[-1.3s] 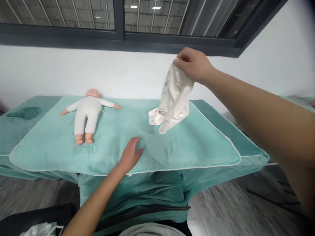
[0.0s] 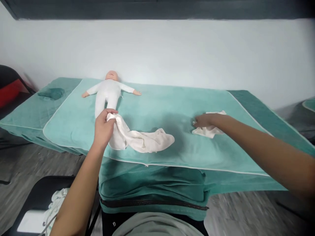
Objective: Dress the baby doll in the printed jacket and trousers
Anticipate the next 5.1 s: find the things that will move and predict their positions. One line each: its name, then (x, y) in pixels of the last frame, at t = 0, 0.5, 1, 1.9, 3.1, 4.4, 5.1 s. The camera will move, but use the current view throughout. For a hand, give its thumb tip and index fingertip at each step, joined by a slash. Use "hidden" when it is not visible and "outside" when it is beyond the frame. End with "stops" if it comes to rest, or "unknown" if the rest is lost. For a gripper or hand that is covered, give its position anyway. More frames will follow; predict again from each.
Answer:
cream printed baby jacket: (138, 138) (138, 128) (143, 121) (155, 119) (152, 122) (151, 110) (151, 111)
left hand: (113, 121)/(117, 114) (118, 111)/(123, 98) (113, 107)/(113, 102) (115, 108)/(121, 95) (145, 115)/(144, 111) (149, 125)/(148, 124) (149, 125)/(148, 127)
right hand: (192, 124)/(199, 125) (144, 126)/(146, 128) (172, 115)/(172, 111) (185, 114)/(186, 113) (155, 113)/(156, 109) (160, 127)/(160, 121) (165, 125)/(164, 126)

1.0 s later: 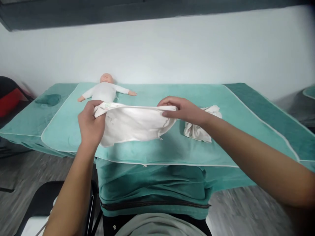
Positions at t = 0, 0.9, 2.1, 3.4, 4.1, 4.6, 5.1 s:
cream printed baby jacket: (134, 122) (145, 119) (148, 122) (146, 110) stops
left hand: (104, 110)/(103, 105) (104, 111)/(109, 98) (141, 115)/(140, 112) (145, 125)/(144, 124) (145, 125)/(144, 128) stops
right hand: (162, 115)/(163, 111) (176, 112)/(177, 111) (151, 113)/(151, 109) (156, 126)/(156, 121) (161, 124)/(160, 125) (135, 109)/(137, 104) (141, 104)/(144, 100)

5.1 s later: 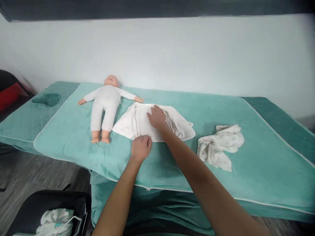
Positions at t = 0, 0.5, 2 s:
right hand: (148, 113)/(151, 108) (185, 116)/(184, 115) (143, 117)/(140, 113)

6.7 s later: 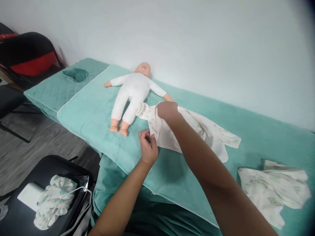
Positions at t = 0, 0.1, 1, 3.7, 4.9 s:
baby doll with white body: (134, 90) (134, 90) (134, 90) (189, 129) (193, 135)
cream printed baby jacket: (185, 128) (183, 128) (185, 130) (164, 128) (162, 129)
left hand: (152, 136)/(149, 132) (153, 137)/(148, 132) (156, 142)/(162, 141) (178, 137)/(173, 129) (152, 110)/(152, 111)
right hand: (152, 110)/(153, 107) (153, 110)/(154, 108) (153, 113)/(151, 113) (200, 97)/(206, 92) (163, 108)/(166, 110)

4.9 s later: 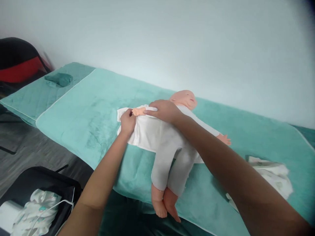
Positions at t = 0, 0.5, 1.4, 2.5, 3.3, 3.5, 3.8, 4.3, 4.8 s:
baby doll with white body: (175, 136) (169, 137) (170, 131) (162, 132) (160, 130) (160, 131) (160, 131) (157, 128) (160, 129)
cream printed baby jacket: (147, 132) (143, 130) (146, 133) (158, 120) (150, 125) (149, 125) (144, 123) (148, 124) (189, 144)
left hand: (135, 113)/(136, 114) (145, 118)/(146, 118) (148, 109)/(152, 106) (154, 137)/(159, 133) (123, 119)/(120, 109) (115, 112)/(117, 104) (109, 113)/(112, 104) (116, 118)/(122, 113) (174, 118)/(171, 109)
right hand: (145, 111)/(149, 112) (147, 114)/(148, 111) (192, 126)/(195, 118) (183, 130)/(183, 117) (185, 129)/(186, 116) (183, 130)/(186, 116) (183, 130)/(186, 116) (220, 130)/(218, 128) (222, 129)/(225, 124)

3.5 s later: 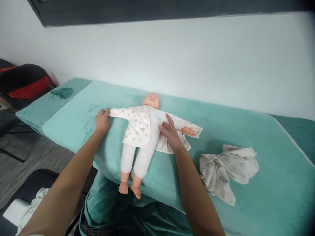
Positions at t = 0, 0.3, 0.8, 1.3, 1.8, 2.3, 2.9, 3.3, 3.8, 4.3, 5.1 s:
baby doll with white body: (146, 129) (146, 129) (144, 127) (145, 127) (142, 126) (137, 123) (136, 121) (137, 121) (141, 128) stops
cream printed baby jacket: (138, 125) (134, 124) (134, 123) (167, 137) (170, 139) (166, 137) (172, 132) (168, 135) (162, 125) (152, 126) (149, 125)
left hand: (108, 116)/(109, 109) (102, 117)/(105, 109) (108, 120)/(112, 116) (150, 116)/(150, 109) (171, 123)/(179, 114) (164, 116)/(169, 112) (162, 114)/(165, 113) (165, 117)/(166, 110) (156, 107)/(159, 106) (142, 104)/(143, 103) (146, 108)/(145, 108)
right hand: (159, 125)/(165, 114) (159, 125)/(165, 114) (192, 123)/(192, 122) (193, 122)/(195, 118) (200, 123)/(206, 117) (177, 126)/(180, 128) (204, 120)/(201, 124) (177, 130)/(175, 119) (164, 145)/(158, 124) (165, 147)/(154, 133) (149, 144)/(153, 144)

